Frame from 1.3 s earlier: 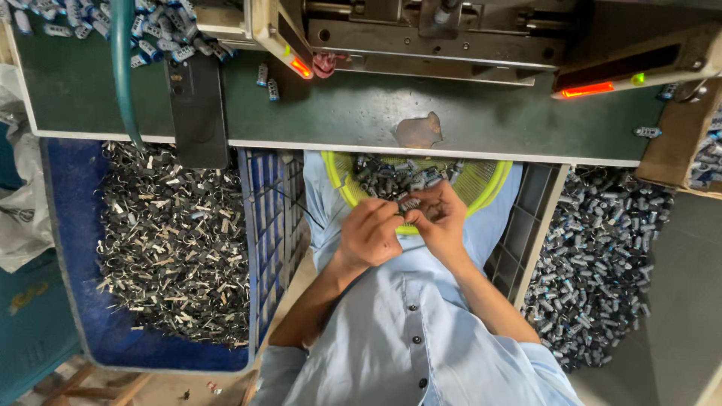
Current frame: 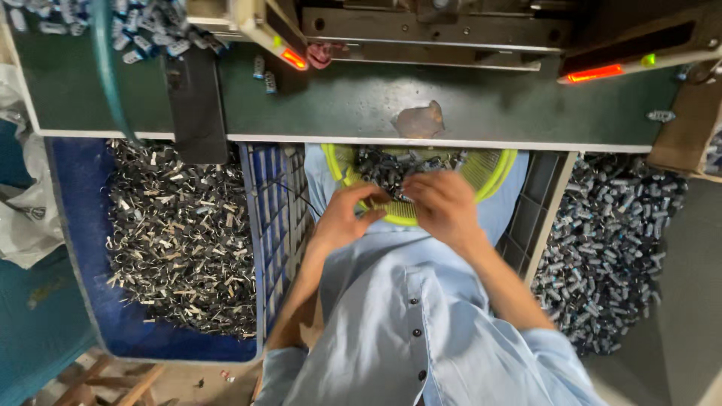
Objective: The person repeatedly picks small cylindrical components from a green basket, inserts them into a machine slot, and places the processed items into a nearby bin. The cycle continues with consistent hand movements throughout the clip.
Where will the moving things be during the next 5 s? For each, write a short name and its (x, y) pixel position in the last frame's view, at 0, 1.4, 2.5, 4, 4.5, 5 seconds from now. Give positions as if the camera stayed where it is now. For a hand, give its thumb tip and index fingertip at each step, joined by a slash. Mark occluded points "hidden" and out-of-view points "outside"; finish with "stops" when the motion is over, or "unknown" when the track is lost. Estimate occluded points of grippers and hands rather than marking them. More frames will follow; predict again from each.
small blue-grey cylindrical component: (364, 205) (424, 198) outside hidden hidden hidden
small blue-grey cylindrical component: hidden hidden (396, 210) (421, 192) (456, 62) hidden
left hand: (385, 213)/(386, 198) (411, 199)/(409, 192) (359, 226)/(382, 235) (389, 214)/(401, 208) (377, 197)/(385, 188) (423, 170)/(422, 156)
right hand: (424, 203)/(416, 197) (428, 199)/(438, 189) (474, 25)/(475, 11) (421, 189)/(437, 185) (464, 74)/(483, 72) unknown

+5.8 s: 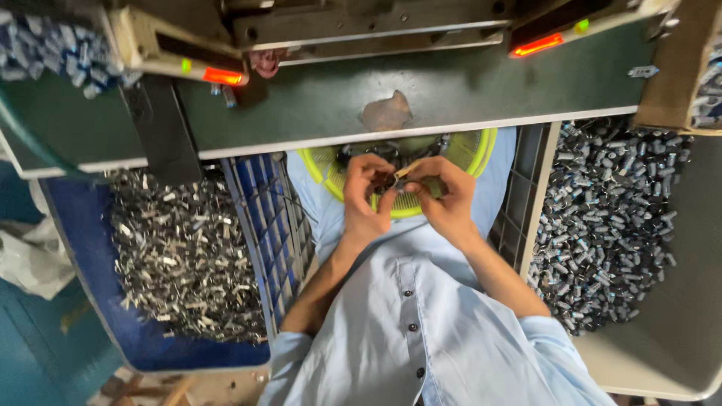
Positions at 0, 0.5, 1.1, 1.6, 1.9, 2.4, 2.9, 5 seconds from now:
small blue-grey cylindrical component: (400, 183) (430, 171) (422, 53) hidden hidden hidden hidden hidden
left hand: (395, 187)/(382, 165) (370, 241)/(365, 228) (371, 139)/(370, 119) (384, 173)/(386, 148) (385, 193)/(373, 170) (374, 189)/(363, 182) (384, 189)/(382, 182) (385, 188)/(382, 176)
right hand: (409, 183)/(419, 171) (425, 172)/(439, 161) (436, 58)/(453, 56) outside/(414, 2) (416, 16)/(405, 11) (383, 201)/(378, 181) (407, 184)/(420, 173) unknown

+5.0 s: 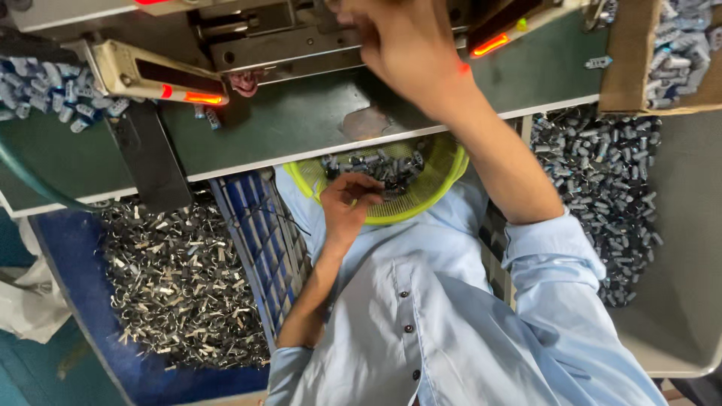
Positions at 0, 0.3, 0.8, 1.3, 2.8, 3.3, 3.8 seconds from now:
small blue-grey cylindrical component: hidden (378, 187) (402, 177) (468, 153) hidden hidden hidden
left hand: (373, 197)/(368, 185) (369, 193)/(359, 188) (368, 219)/(371, 213) (412, 185)/(409, 175) (394, 214)/(392, 196) (414, 204)/(419, 192) (383, 198)/(389, 192)

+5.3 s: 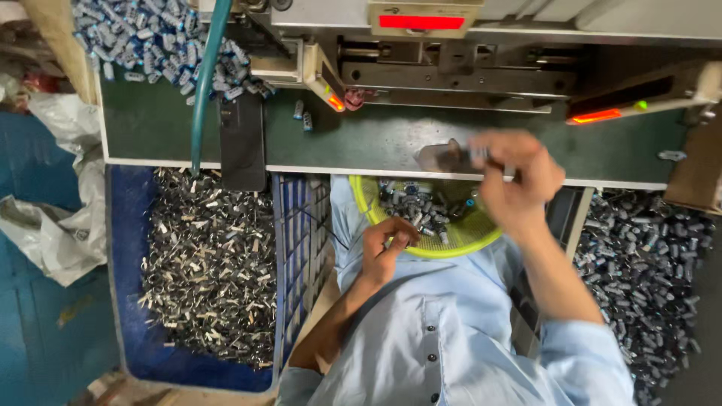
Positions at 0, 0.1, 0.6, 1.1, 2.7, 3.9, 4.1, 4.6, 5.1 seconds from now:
small blue-grey cylindrical component: (478, 156) (472, 65) hidden hidden hidden hidden hidden hidden hidden
left hand: (406, 234)/(412, 240) (412, 233)/(414, 240) (418, 235)/(415, 235) (415, 213)/(406, 202) (289, 319)/(269, 302) (408, 212)/(420, 193) (403, 215)/(407, 197) (436, 235)/(432, 218) (436, 234)/(430, 223)
right hand: (493, 153)/(499, 152) (489, 95)/(487, 80) (491, 133)/(481, 120) (438, 205)/(436, 197) (556, 37)/(545, 16) (453, 241)/(455, 236) (430, 236)/(429, 222) (440, 228)/(441, 221) (446, 224)/(454, 214)

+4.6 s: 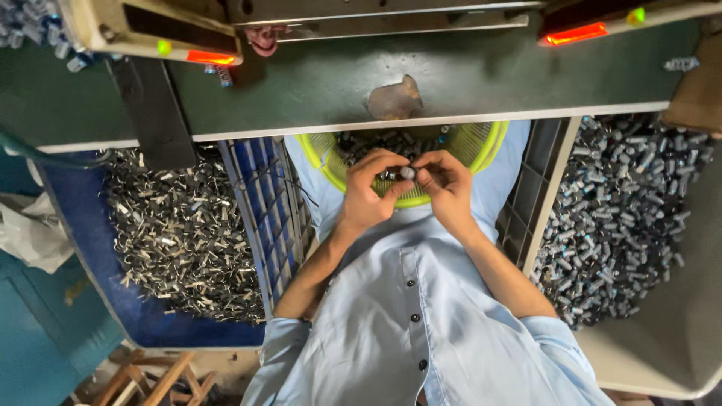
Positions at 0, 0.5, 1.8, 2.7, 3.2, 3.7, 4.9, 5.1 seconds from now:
small blue-grey cylindrical component: hidden hidden hidden hidden hidden hidden (416, 189) (407, 177)
left hand: (410, 182)/(403, 163) (407, 183)/(399, 172) (369, 183)/(377, 188) (376, 193)/(372, 184) (384, 173)/(385, 166) (387, 151)/(391, 138) (409, 183)/(406, 184) (403, 173)/(402, 165)
right hand: (416, 171)/(416, 163) (420, 168)/(427, 156) outside (404, 158)/(422, 148) unknown

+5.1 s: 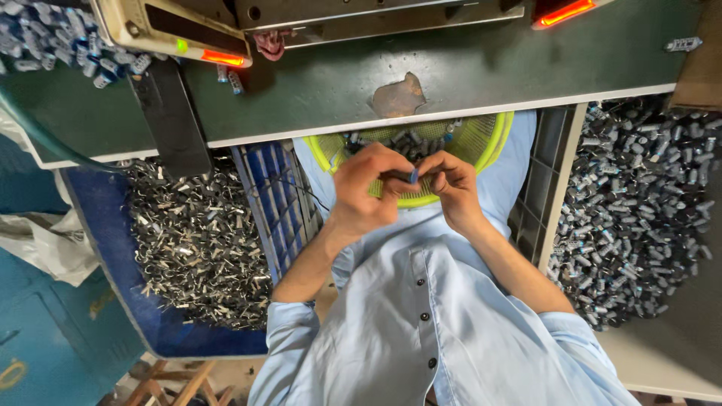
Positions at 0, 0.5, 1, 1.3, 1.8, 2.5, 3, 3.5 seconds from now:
left hand: (409, 170)/(408, 161) (364, 17)/(361, 9) (327, 60)/(312, 55) (347, 167)/(339, 169) (336, 172)/(328, 171) (390, 193)/(396, 186) (366, 187)/(367, 189) (351, 208)/(366, 213)
right hand: (439, 182)/(421, 175) (413, 177)/(415, 174) (424, 168)/(428, 160) (413, 174)/(413, 159) (376, 143)/(367, 131) (415, 178)/(432, 167) unknown

